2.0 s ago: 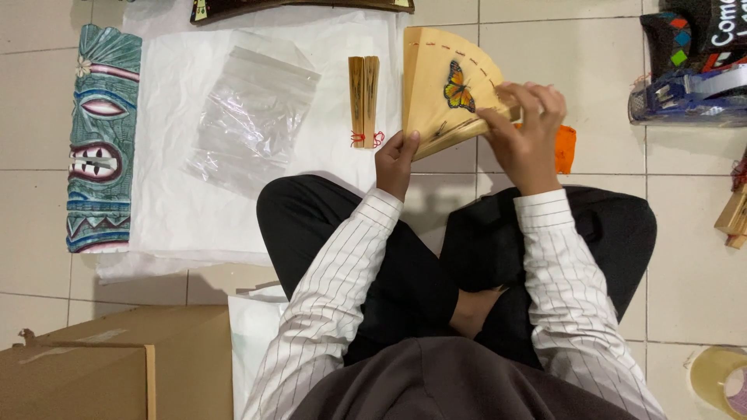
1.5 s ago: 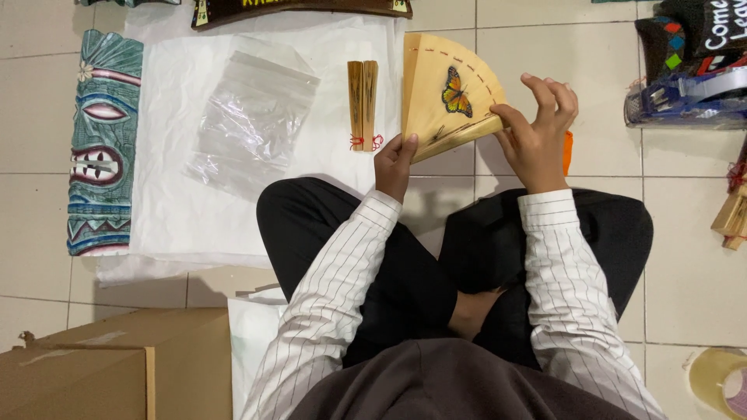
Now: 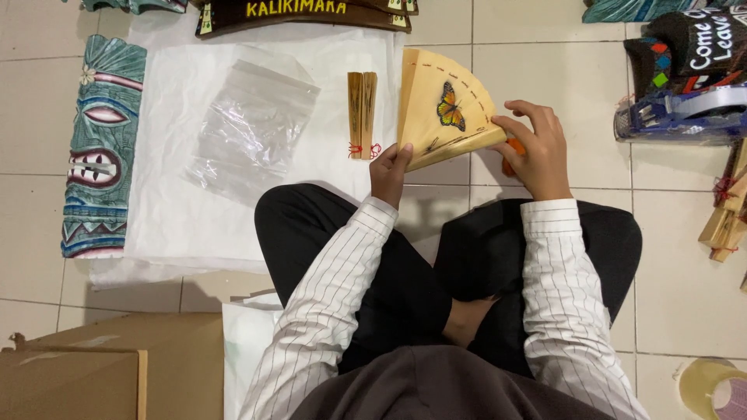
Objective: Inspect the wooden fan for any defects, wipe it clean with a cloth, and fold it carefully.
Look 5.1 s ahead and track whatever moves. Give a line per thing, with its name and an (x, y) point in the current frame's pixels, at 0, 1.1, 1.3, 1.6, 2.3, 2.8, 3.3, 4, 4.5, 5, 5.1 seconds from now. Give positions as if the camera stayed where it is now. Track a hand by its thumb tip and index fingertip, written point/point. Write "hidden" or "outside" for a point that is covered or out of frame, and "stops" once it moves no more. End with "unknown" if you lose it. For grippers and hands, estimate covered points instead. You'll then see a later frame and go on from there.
wooden folding fan with butterfly design: (445, 110) (450, 113) (452, 113) (453, 115) (455, 116) (453, 117) (452, 117) (453, 113) (454, 109) (460, 109) (461, 109)
left hand: (408, 149)/(411, 156) (412, 150)/(416, 156) (414, 150)/(417, 157) (415, 152)/(417, 159) (418, 153)/(421, 159) (418, 152)/(421, 162) (415, 153)/(420, 160) (414, 151)/(417, 159) (415, 151)/(419, 155) (448, 163)/(437, 147) (448, 163)/(435, 146)
right hand: (488, 144)/(494, 118) (490, 136)/(492, 121) (492, 134)/(495, 123) (493, 137)/(496, 126) (470, 146)/(480, 136) (476, 140)/(485, 132) (486, 132)/(496, 127) (484, 151)/(508, 104) (480, 134)/(507, 102) (514, 118)/(515, 104) (516, 116)/(514, 102)

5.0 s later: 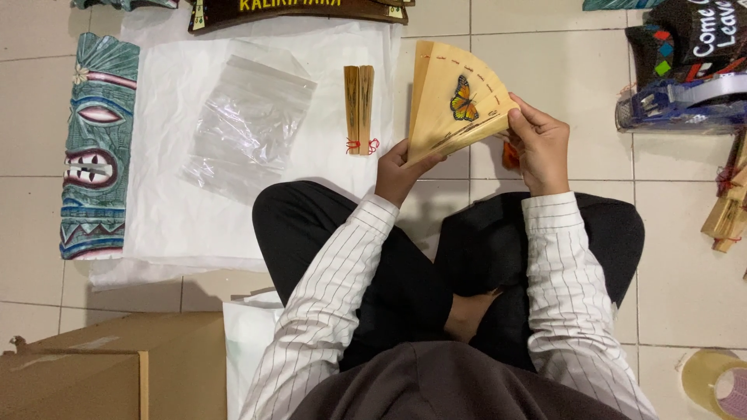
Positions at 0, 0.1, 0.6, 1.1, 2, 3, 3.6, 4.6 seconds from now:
wooden folding fan with butterfly design: (456, 102) (457, 101) (458, 104) (472, 106) (514, 82) (497, 110) (498, 111) (540, 68)
left hand: (445, 157)/(433, 140) (445, 157)/(432, 139) (438, 159)/(425, 141) (443, 161)/(428, 137) (424, 147)/(423, 131) (413, 138)/(409, 131) (404, 135)/(407, 136) (411, 140)/(370, 106)
right hand: (512, 109)/(513, 95) (513, 107)/(511, 93) (531, 102)/(510, 95) (506, 119)/(523, 93) (541, 104)/(558, 85) (531, 112)/(552, 95) (527, 110)/(547, 96) (563, 98)/(575, 82)

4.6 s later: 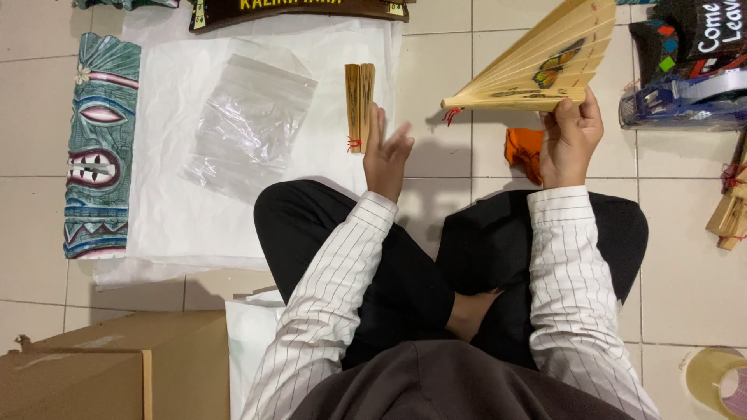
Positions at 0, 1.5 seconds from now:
left hand: (413, 139)/(372, 105) (363, 127)/(398, 124)
right hand: (567, 95)/(579, 79) (569, 91)/(562, 87)

